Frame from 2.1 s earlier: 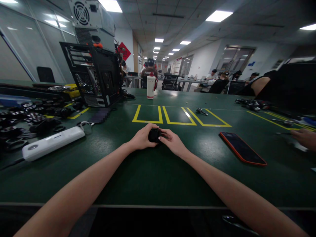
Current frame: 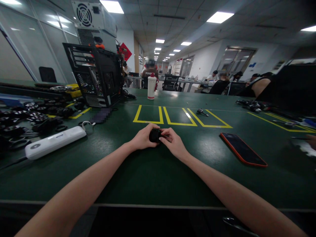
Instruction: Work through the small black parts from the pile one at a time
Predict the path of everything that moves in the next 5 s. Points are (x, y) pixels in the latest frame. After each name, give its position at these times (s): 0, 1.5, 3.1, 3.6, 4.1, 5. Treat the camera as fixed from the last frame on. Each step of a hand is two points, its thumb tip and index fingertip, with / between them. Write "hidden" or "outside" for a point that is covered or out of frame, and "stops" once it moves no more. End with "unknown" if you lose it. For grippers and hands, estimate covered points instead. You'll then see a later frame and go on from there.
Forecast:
small round black part: hidden hidden hidden hidden (72, 157) (158, 133)
right hand: (162, 139)/(161, 134) (168, 145)/(167, 136) unknown

